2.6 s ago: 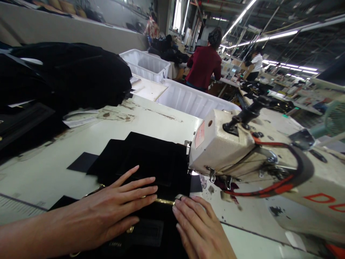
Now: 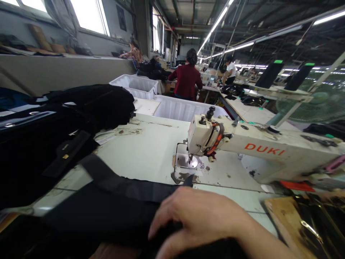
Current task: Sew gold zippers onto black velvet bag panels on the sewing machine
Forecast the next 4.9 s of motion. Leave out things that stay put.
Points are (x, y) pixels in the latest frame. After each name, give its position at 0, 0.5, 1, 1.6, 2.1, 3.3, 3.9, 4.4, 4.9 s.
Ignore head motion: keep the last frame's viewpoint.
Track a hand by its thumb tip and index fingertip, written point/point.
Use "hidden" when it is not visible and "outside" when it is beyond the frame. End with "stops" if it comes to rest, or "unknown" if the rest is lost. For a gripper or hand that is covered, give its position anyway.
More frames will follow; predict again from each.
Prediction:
black velvet bag panel with gold zipper: (127, 212) (125, 225) (126, 247) (167, 252) (179, 246) outside outside outside outside
right hand: (157, 224)/(157, 217) (168, 215)/(169, 213) (163, 236)/(158, 234) (189, 227)/(187, 219) outside/(190, 239) outside outside outside outside

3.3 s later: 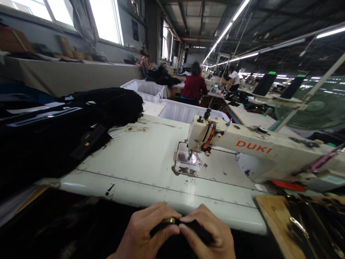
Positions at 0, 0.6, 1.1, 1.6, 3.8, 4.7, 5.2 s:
black velvet bag panel with gold zipper: (168, 232) (180, 229) (180, 234) (180, 237) outside (168, 233) (153, 190)
right hand: (183, 224)/(182, 225) (196, 223)/(193, 221) (196, 220)/(195, 221) (199, 226)/(192, 224) unknown

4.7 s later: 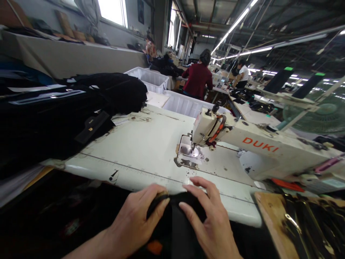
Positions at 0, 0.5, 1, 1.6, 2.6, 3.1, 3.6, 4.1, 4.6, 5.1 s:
black velvet bag panel with gold zipper: (171, 219) (155, 179) (147, 171) (145, 171) (145, 179) (147, 179) (148, 179) (148, 152) (147, 159) (166, 160)
left hand: (164, 197)/(165, 199) (155, 158)/(151, 147) (150, 187)/(156, 185) (144, 186)/(155, 187) (146, 177)/(148, 179) (149, 178)/(148, 184) (146, 181)/(151, 188) (148, 118)/(149, 111) (144, 182)/(156, 166) (171, 175)/(181, 163)
right hand: (189, 204)/(187, 192) (178, 184)/(179, 172) (186, 180)/(184, 179) (166, 187)/(159, 184) (166, 194)/(158, 191) (167, 192)/(159, 189) (167, 191)/(158, 188) (139, 206)/(143, 207) (163, 178)/(166, 165) (192, 172)/(189, 168)

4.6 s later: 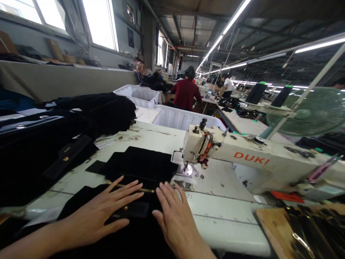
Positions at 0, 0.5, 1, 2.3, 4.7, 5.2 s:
black velvet bag panel with gold zipper: (132, 189) (156, 184) (164, 172) stops
left hand: (129, 220)/(144, 196) (163, 203)/(173, 186) (171, 186)/(178, 176) (194, 205)/(185, 185) (167, 186)/(167, 168) (172, 195)/(167, 169)
right hand: (152, 212)/(155, 193) (186, 196)/(183, 190) (191, 182)/(186, 173) (196, 182)/(188, 177) unknown

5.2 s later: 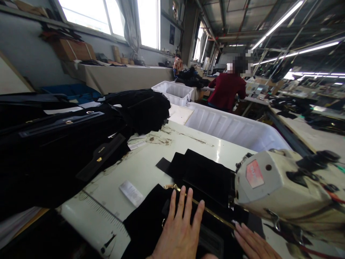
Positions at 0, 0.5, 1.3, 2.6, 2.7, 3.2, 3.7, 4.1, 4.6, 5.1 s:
black velvet bag panel with gold zipper: (202, 206) (203, 206) (200, 204) (201, 207) (202, 207) (200, 205) (201, 206) (200, 206) (192, 238) (185, 258)
left hand: (210, 253)/(204, 201) outside/(204, 203) (209, 248)/(210, 206) outside/(227, 223) outside/(223, 218) outside/(214, 214) (210, 256)/(214, 216) (209, 256)/(215, 216) (166, 248)/outside outside/(196, 248)

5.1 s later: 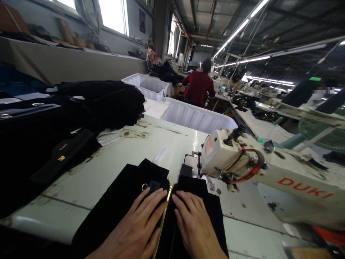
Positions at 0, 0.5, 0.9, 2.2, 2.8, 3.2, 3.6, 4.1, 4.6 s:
black velvet bag panel with gold zipper: (163, 219) (165, 211) (164, 218) (168, 210) (168, 213) (167, 214) (166, 220) (164, 231) (162, 248)
left hand: (153, 223)/(171, 209) (159, 218)/(168, 206) unknown
right hand: (180, 209)/(172, 196) (174, 193)/(177, 187) (174, 198)/(178, 196) (186, 203)/(173, 193) (183, 205)/(173, 193) (184, 208)/(172, 193) (187, 210)/(173, 194) (184, 210)/(172, 195) (184, 218)/(176, 203)

